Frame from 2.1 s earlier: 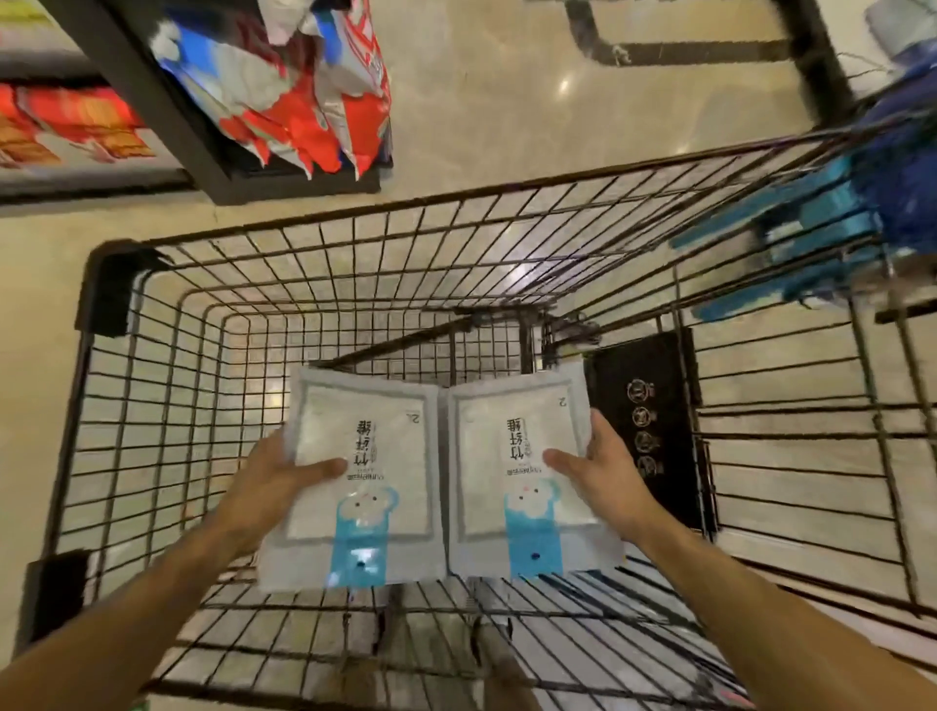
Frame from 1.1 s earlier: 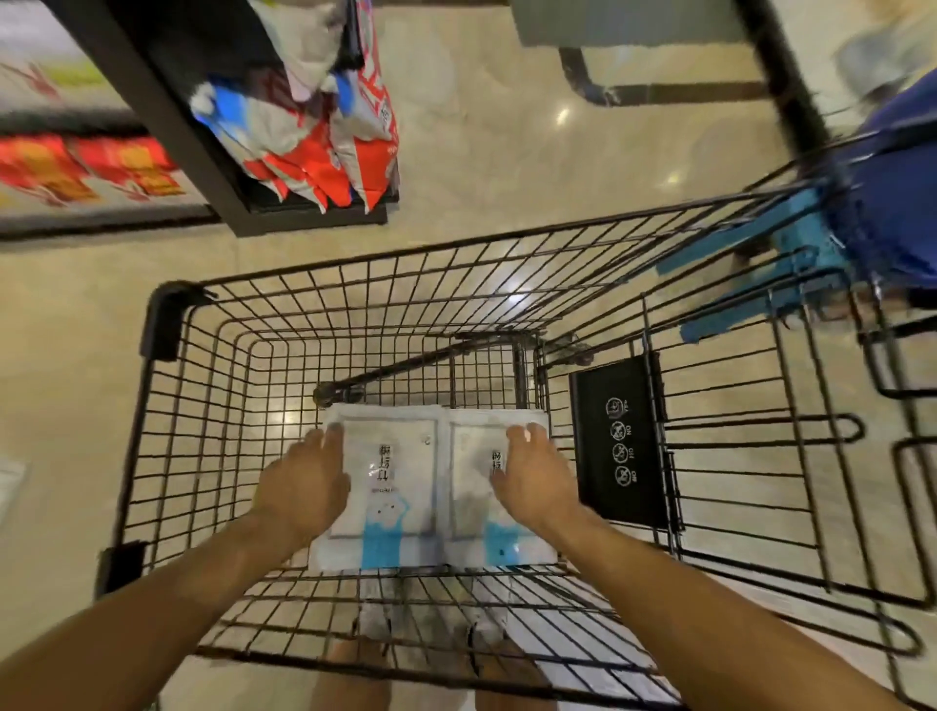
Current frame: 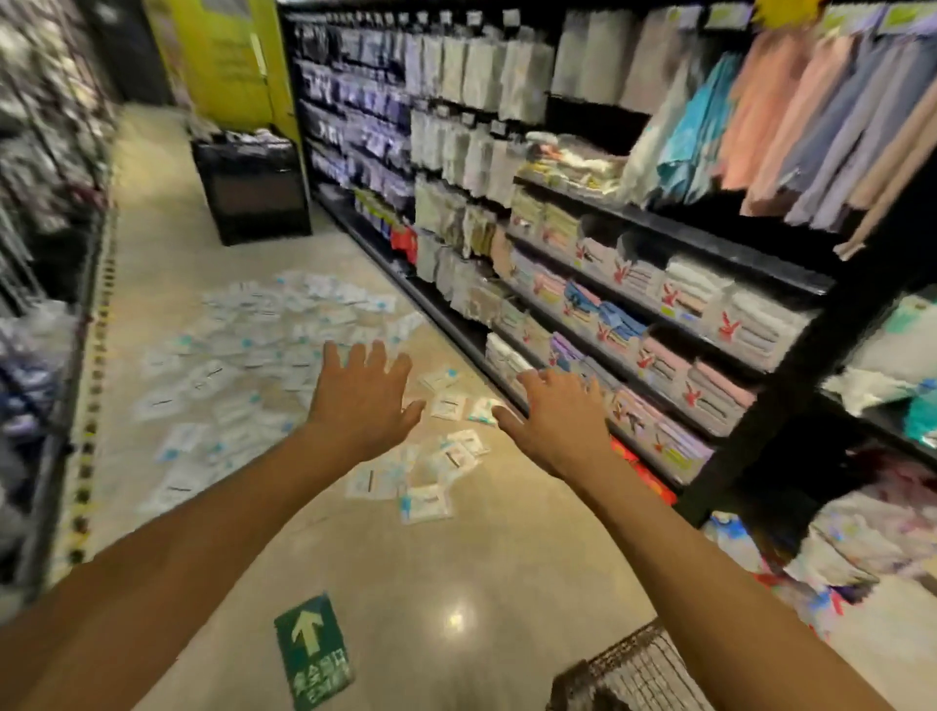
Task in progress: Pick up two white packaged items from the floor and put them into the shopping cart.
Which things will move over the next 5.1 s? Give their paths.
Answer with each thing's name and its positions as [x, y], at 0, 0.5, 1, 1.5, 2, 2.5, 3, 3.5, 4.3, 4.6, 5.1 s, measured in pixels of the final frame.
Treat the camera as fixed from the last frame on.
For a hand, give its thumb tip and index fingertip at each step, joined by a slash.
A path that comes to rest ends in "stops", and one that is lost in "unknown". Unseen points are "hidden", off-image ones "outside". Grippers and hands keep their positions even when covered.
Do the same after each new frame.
white packet with blue bear label: [375, 478] [375, 478] [375, 478] [375, 478] [375, 478] [375, 482] [386, 416] [398, 291] [468, 405] [509, 529] [742, 689]
white packet with blue bear label: [426, 503] [426, 503] [426, 503] [426, 503] [426, 503] [426, 500] [419, 453] [432, 334] [404, 551] outside outside
left hand: [424, 397]/[403, 349] [337, 329]/[327, 299] [382, 270]/[377, 249] [385, 311]/[391, 300] [373, 443]/[386, 427] [366, 480]/[369, 466] [378, 416]/[386, 411] [392, 290]/[406, 286] [460, 384]/[495, 391] [503, 499]/[546, 510] [737, 654]/[784, 665]
right hand: [492, 406]/[519, 379] [413, 334]/[435, 321] [422, 275]/[441, 269] [427, 322]/[446, 323] [420, 463]/[433, 474] [421, 502]/[430, 521] [425, 461]/[429, 461] [440, 340]/[455, 335] [391, 584]/[424, 623] outside outside

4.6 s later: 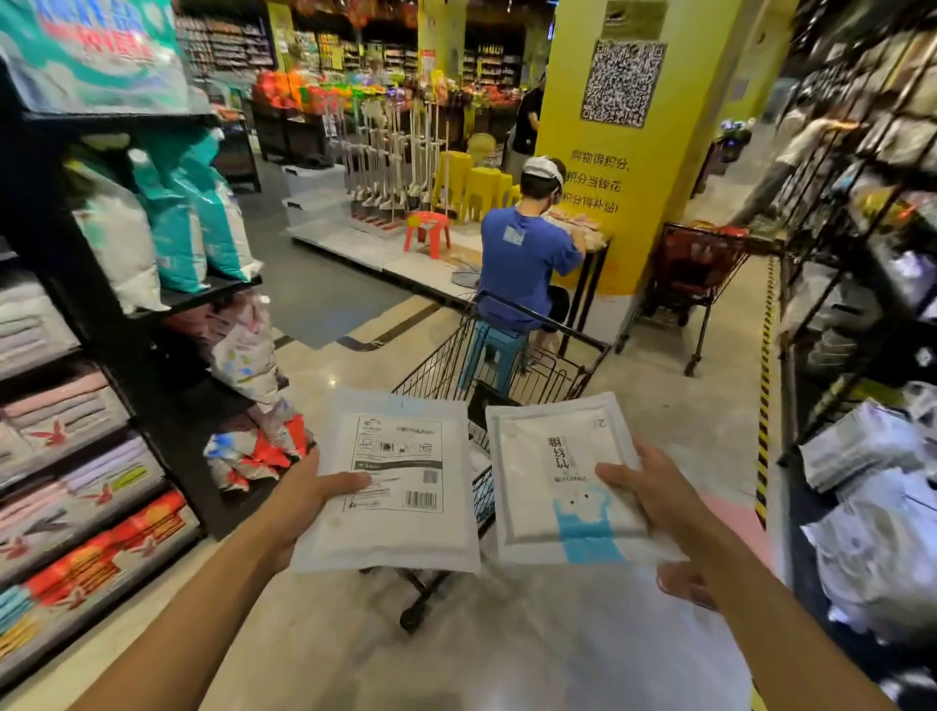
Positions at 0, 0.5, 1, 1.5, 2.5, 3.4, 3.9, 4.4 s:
white packet with blue bear label: [391, 481] [421, 384] [412, 401] [427, 482] [437, 457] hidden hidden hidden
white packet with blue bear label: [568, 481] [532, 370] [486, 368] [472, 454] [472, 446] hidden hidden hidden
left hand: [370, 485]/[370, 452] [408, 380]/[405, 366] [409, 403]/[398, 398] [425, 483]/[413, 481] [423, 454]/[403, 455] [43, 662]/outside outside unknown
right hand: [595, 471]/[598, 447] [550, 360]/[553, 345] [493, 357]/[490, 350] [478, 442]/[474, 438] [465, 436]/[461, 430] [117, 546]/[54, 535] outside outside

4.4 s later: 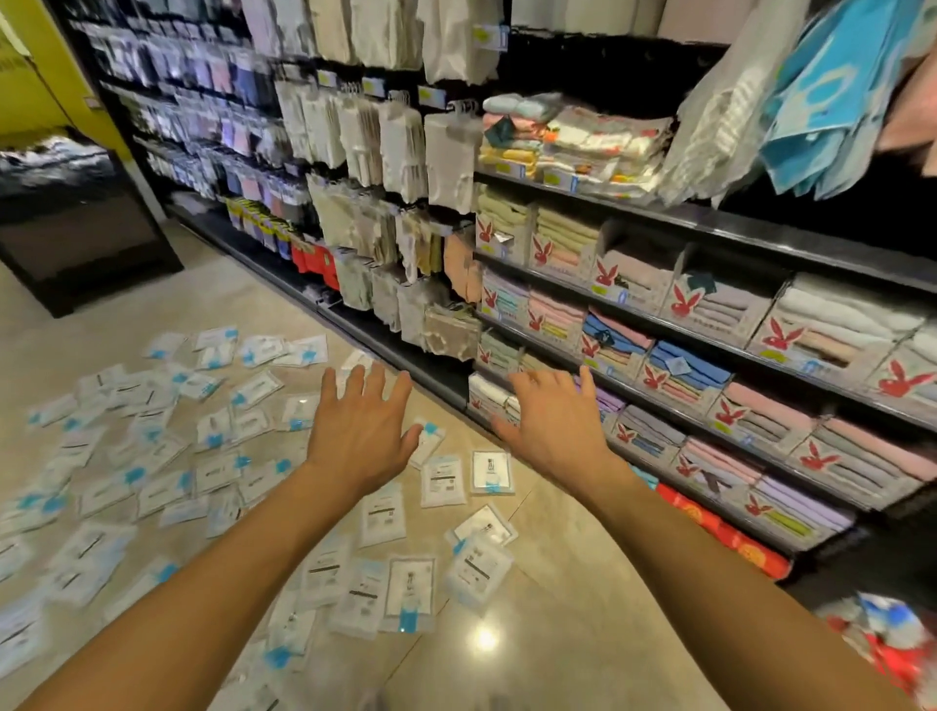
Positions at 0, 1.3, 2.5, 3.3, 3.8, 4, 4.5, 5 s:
white packet with blue bear label: [485, 525] [488, 522] [545, 445] hidden hidden hidden outside outside
white packet with blue bear label: [477, 570] [477, 567] [622, 597] hidden hidden hidden hidden outside
left hand: [421, 421]/[401, 370] [472, 533]/[464, 519] [532, 447]/[571, 418] unknown
right hand: [490, 413]/[510, 378] [473, 571]/[502, 577] [649, 619]/[686, 620] unknown

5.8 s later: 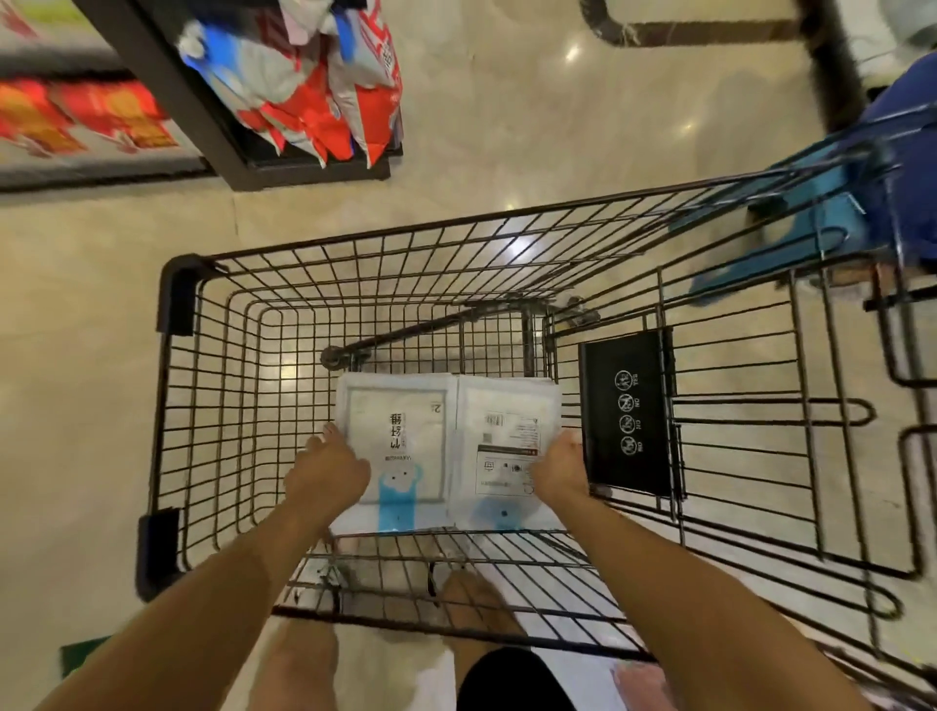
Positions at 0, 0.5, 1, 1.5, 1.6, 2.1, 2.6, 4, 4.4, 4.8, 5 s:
white packet with blue bear label: [395, 452] [379, 468] stops
white packet with blue bear label: [505, 452] [509, 474] stops
left hand: [365, 459]/[333, 438] [108, 253]/outside unknown
right hand: [537, 464]/[551, 446] [290, 128]/[353, 7] unknown

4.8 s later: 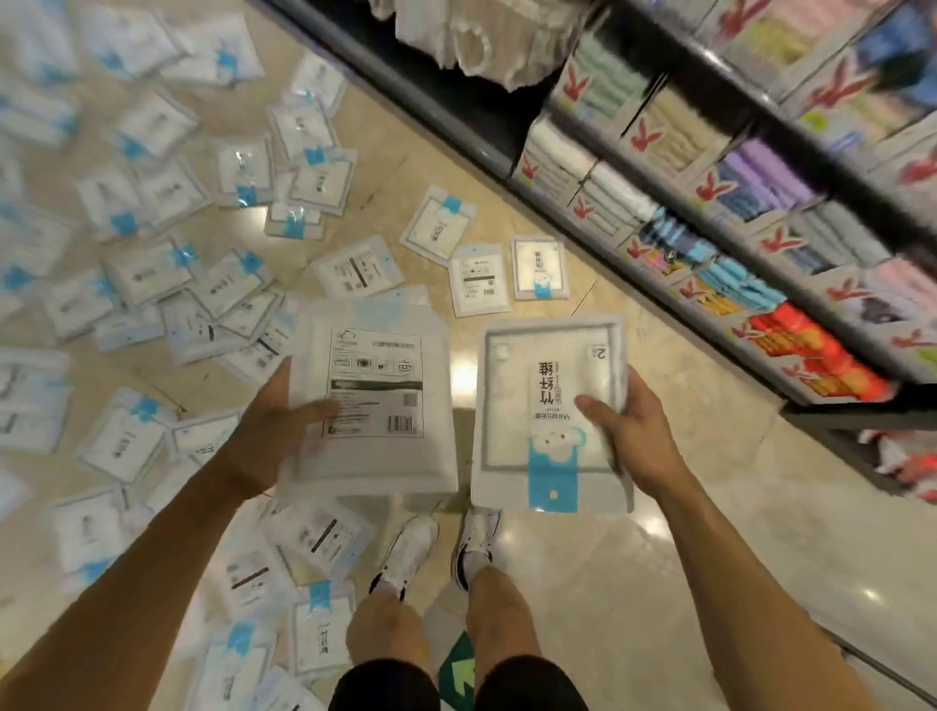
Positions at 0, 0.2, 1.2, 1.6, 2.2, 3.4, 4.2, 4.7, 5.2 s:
white packet with blue bear label: [372, 396] [420, 393] hidden hidden outside outside outside outside hidden
white packet with blue bear label: [552, 413] [692, 461] hidden hidden hidden outside outside outside hidden
left hand: [344, 411]/[339, 363] [376, 384]/[363, 292] unknown
right hand: [580, 402]/[589, 375] [728, 445]/[735, 403] unknown

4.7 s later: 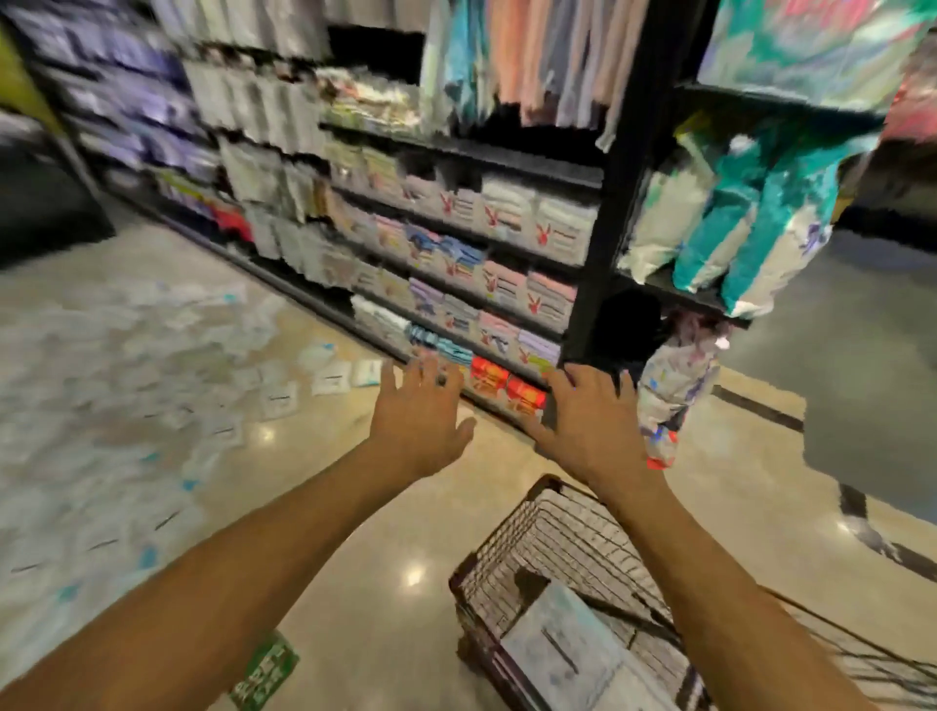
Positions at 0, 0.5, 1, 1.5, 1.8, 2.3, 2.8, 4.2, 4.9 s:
white packet with blue bear label: hidden [63, 669] [63, 669] [63, 669] [63, 669] [63, 669] [61, 666] outside [259, 472]
white packet with blue bear label: hidden [130, 590] [130, 590] [130, 590] [130, 590] [130, 590] [133, 592] outside [224, 699]
left hand: [475, 415]/[453, 358] outside outside outside outside outside [58, 671]/[28, 687] outside [218, 452]/[241, 433]
right hand: [522, 415]/[544, 372] outside outside outside outside [58, 577]/[81, 558] [132, 593]/[166, 579] [5, 301]/[30, 290] outside/[303, 699]

